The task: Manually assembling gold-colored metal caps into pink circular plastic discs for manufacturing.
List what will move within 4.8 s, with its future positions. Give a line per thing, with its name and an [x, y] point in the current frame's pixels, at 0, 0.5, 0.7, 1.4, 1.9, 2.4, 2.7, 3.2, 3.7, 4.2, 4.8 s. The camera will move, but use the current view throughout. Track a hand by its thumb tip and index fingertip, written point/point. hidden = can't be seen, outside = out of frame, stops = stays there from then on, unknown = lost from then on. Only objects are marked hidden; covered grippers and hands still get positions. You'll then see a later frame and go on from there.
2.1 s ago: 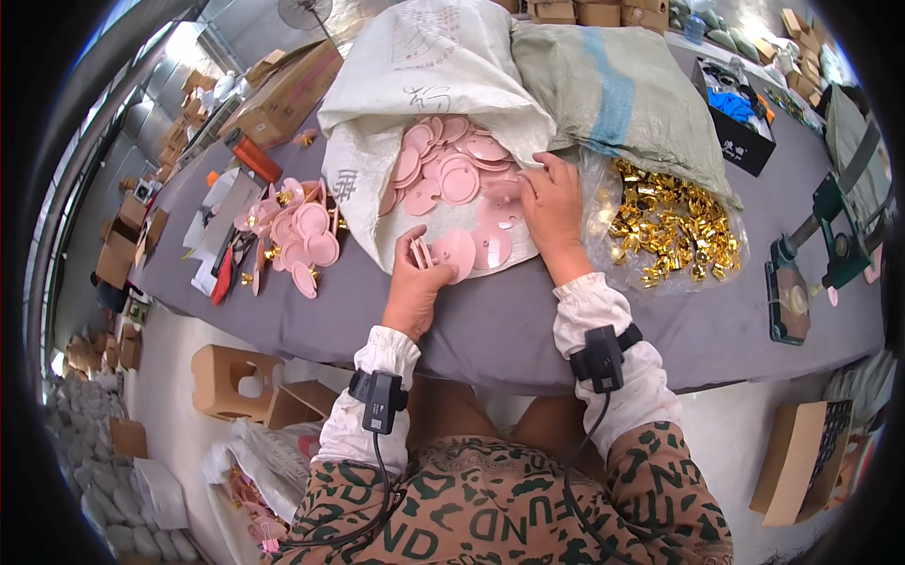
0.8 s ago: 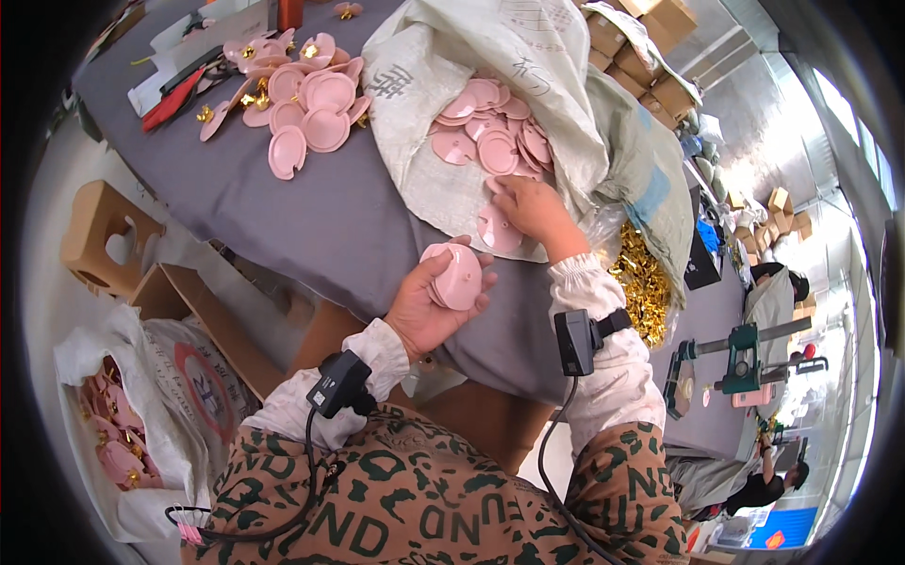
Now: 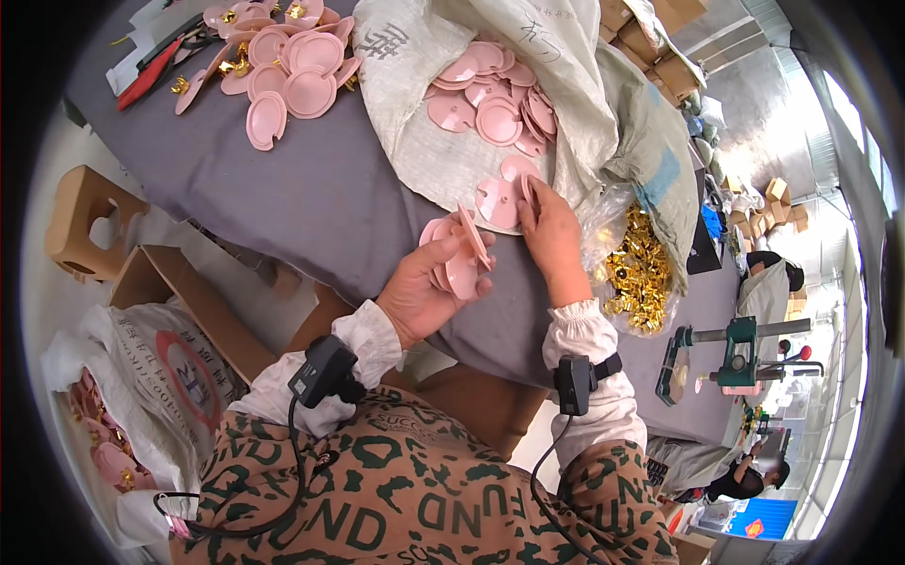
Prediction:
stack of pink plastic discs: [452, 254] [451, 258] [458, 271] [482, 297] [526, 302] [530, 303] [531, 315] [533, 321] outside [509, 295] [538, 332]
pink plastic disc: [529, 195] [524, 268] [557, 269] [533, 307] hidden hidden hidden hidden hidden hidden hidden
gold metal cap: hidden hidden hidden hidden hidden [606, 312] [561, 321] [556, 330] hidden hidden hidden
gold metal cap: hidden hidden hidden hidden hidden hidden hidden hidden hidden [617, 293] [566, 338]
left hand: [446, 236]/[471, 216] [471, 258]/[470, 219] [477, 284]/[478, 230] [477, 276]/[501, 252] [531, 301]/[541, 274] [544, 302]/[545, 278] [553, 312]/[546, 289] [546, 370]/[551, 292] outside [522, 281]/[521, 256] [565, 310]/[560, 309]
right hand: [524, 199]/[532, 181] [545, 265]/[540, 255] [567, 268]/[564, 260] [541, 288]/[540, 262] [599, 318]/[608, 298] [600, 321]/[613, 305] [555, 332]/[569, 309] [547, 342]/[561, 317] [544, 323]/[559, 293] [612, 304]/[617, 295] [573, 339]/[573, 329]

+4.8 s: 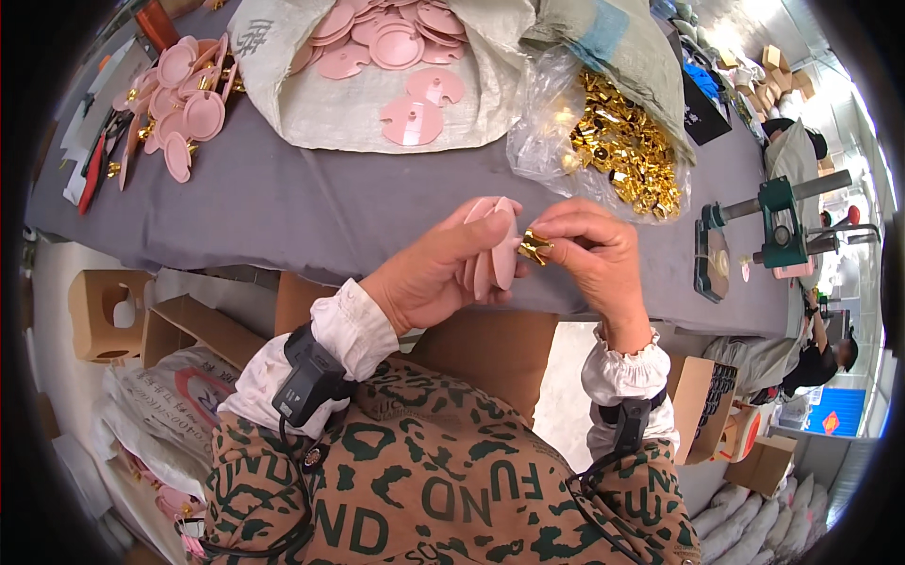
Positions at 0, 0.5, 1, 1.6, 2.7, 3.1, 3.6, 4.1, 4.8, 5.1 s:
stack of pink plastic discs: [488, 247] [445, 273] [170, 61] [402, 204] [457, 267] [243, 45] [317, 154] [479, 215] [460, 210] [403, 206]
gold metal cap: [534, 246] [489, 275] hidden hidden hidden hidden hidden hidden hidden hidden
gold metal cap: hidden hidden hidden [623, 190] [491, 243] [267, 38] hidden hidden hidden hidden
gold metal cap: hidden hidden hidden hidden hidden hidden [570, 163] [587, 184] [494, 212] [421, 202]
left hand: [501, 209]/[517, 213] [469, 329]/[475, 224] [195, 75]/[178, 50] [363, 156]/[404, 156] [494, 294]/[460, 201] [264, 73]/[238, 42] [284, 114]/[306, 99] [455, 162]/[491, 174] [483, 199]/[485, 184] [443, 236]/[408, 161]
right hand: [544, 245]/[538, 232] [480, 270]/[470, 260] [536, 243]/[527, 225] [620, 199]/[629, 190] [492, 259]/[484, 247] [508, 248]/[514, 218] [580, 176]/[580, 160] [592, 194]/[585, 189] [494, 241]/[496, 228] [453, 246]/[451, 217]

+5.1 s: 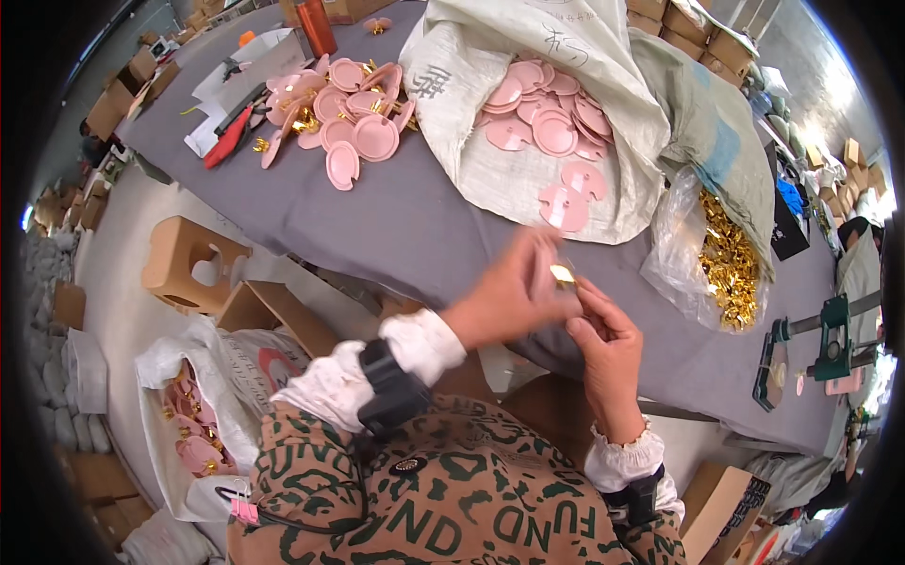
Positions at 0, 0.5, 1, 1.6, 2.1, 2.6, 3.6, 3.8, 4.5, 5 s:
stack of pink plastic discs: [546, 275] [334, 87] [577, 268] [614, 305] [600, 308] [591, 318] hidden hidden hidden hidden
stack of pink plastic discs: hidden hidden hidden hidden hidden hidden [551, 128] [551, 128] [523, 163] [547, 263]
gold metal cap: hidden hidden [709, 271] [633, 301] [622, 325] [610, 319] hidden hidden hidden hidden
left hand: [574, 308]/[556, 238] [360, 85]/[356, 69] [568, 217]/[601, 232] [604, 243]/[647, 277] [613, 303]/[626, 273] [572, 261]/[617, 278] [438, 26]/[423, 6] [533, 129]/[528, 107] [528, 155]/[520, 150] [533, 241]/[548, 235]
right hand: [577, 317]/[580, 293] [692, 298]/[696, 284] [709, 272]/[715, 266] [629, 317]/[637, 305] [613, 340]/[620, 321] [611, 334]/[617, 317] [602, 220]/[608, 207] [596, 227]/[601, 216] [621, 224]/[622, 209] [608, 264]/[591, 262]

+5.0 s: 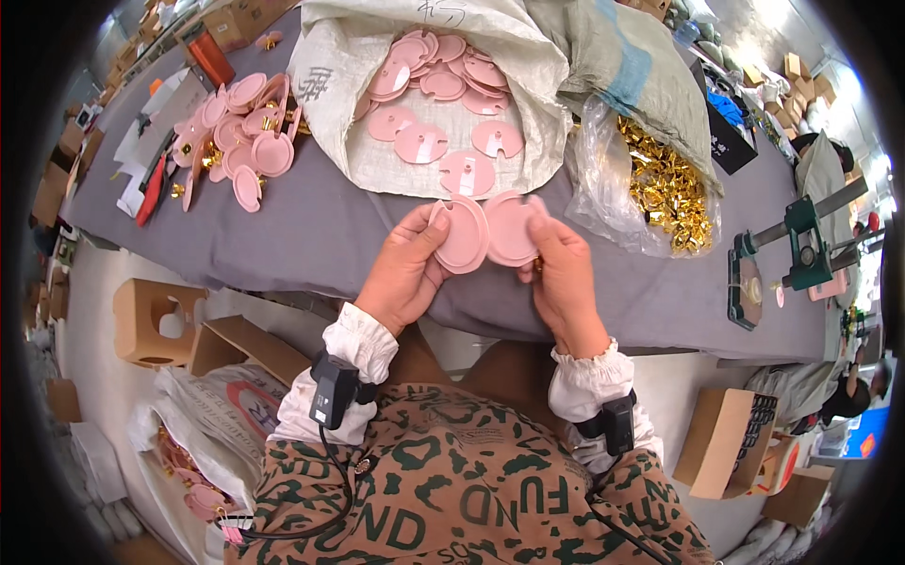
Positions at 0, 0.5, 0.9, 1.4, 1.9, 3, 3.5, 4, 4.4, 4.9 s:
stack of pink plastic discs: [461, 234] [443, 267] [389, 240] [397, 241] [395, 238] [492, 272] [511, 286] [501, 287] [478, 288] [194, 114]
gold metal cap: hidden hidden hidden hidden hidden [577, 266] [552, 263] [547, 284] hidden hidden
left hand: [441, 216]/[458, 206] [415, 222]/[446, 205] [349, 215]/[397, 187] [368, 219]/[399, 195] [366, 213]/[397, 192] [477, 246]/[505, 224] [516, 267]/[524, 240] [517, 277]/[517, 246] [500, 316]/[485, 243] [203, 119]/[203, 115]
right hand: [527, 221]/[511, 222] [442, 272]/[444, 240] [476, 169]/[479, 167] [428, 148]/[426, 135] [439, 150]/[438, 145] [562, 246]/[551, 229] [566, 271]/[565, 252] [550, 296]/[554, 279] [513, 295]/[508, 271] [604, 288]/[602, 274]

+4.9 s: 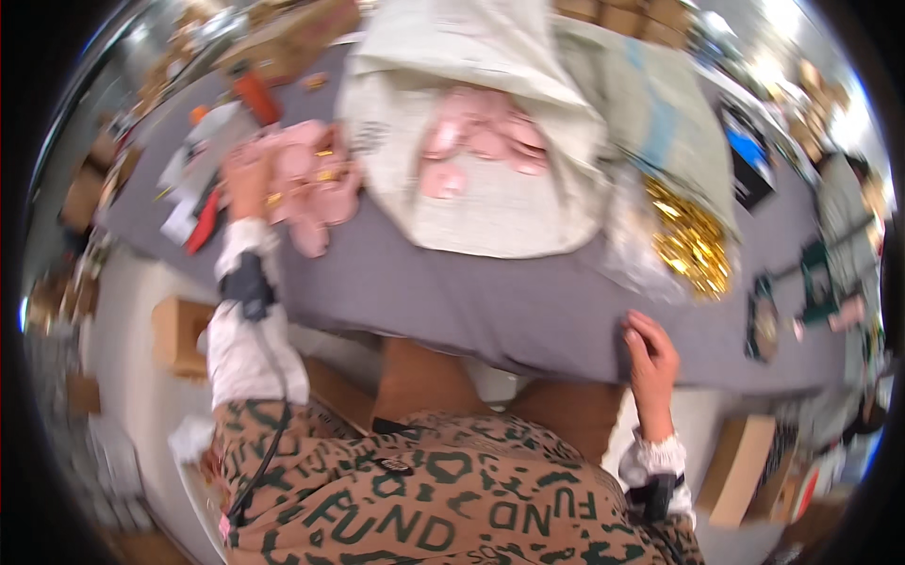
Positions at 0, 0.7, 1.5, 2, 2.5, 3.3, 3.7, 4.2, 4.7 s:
stack of pink plastic discs: [252, 153] [578, 305] [576, 308] [305, 159] [257, 165] [290, 177] [277, 190] [545, 303] [549, 315]
gold metal cap: hidden [671, 265] [599, 314] [334, 148] hidden hidden hidden hidden hidden
gold metal cap: hidden hidden hidden hidden [659, 251] [672, 286] [676, 288] [579, 296] [581, 309]
left hand: [261, 158]/[261, 154] [580, 280]/[589, 269] [602, 327]/[592, 279] [318, 165]/[320, 159] [259, 181]/[249, 154] [319, 204]/[302, 166] [251, 189]/[273, 167] [537, 280]/[560, 266] [554, 291]/[567, 287]
right hand: [630, 334]/[629, 321] [670, 275]/[675, 264] [603, 329]/[602, 306] [626, 323]/[627, 308] [658, 261]/[664, 247] [667, 295]/[671, 292] [673, 296]/[676, 293] [575, 317]/[585, 304] [578, 324]/[586, 317]

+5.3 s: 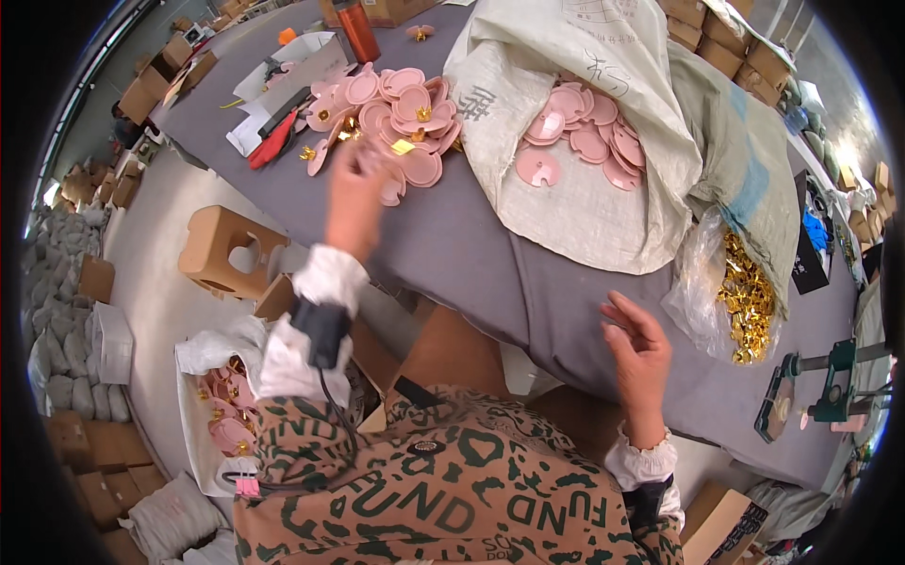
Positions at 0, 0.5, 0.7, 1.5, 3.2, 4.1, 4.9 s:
stack of pink plastic discs: [371, 162] [475, 235] [603, 320] [652, 325] [615, 309] [629, 324] [626, 335]
gold metal cap: hidden hidden [730, 304] [705, 325] hidden hidden hidden
gold metal cap: hidden hidden hidden hidden [716, 301] [669, 339] [646, 341]
left hand: [412, 162]/[387, 142] [439, 186]/[491, 187] [602, 302]/[624, 288] [656, 293]/[669, 305] [627, 273]/[628, 270] [649, 286]/[656, 297] [640, 289]/[653, 314]
right hand: [604, 332]/[613, 300] [704, 342]/[708, 334] [724, 312]/[731, 295] [709, 334]/[719, 317] [718, 314]/[727, 302] [657, 349]/[665, 337] [642, 354]/[647, 341]

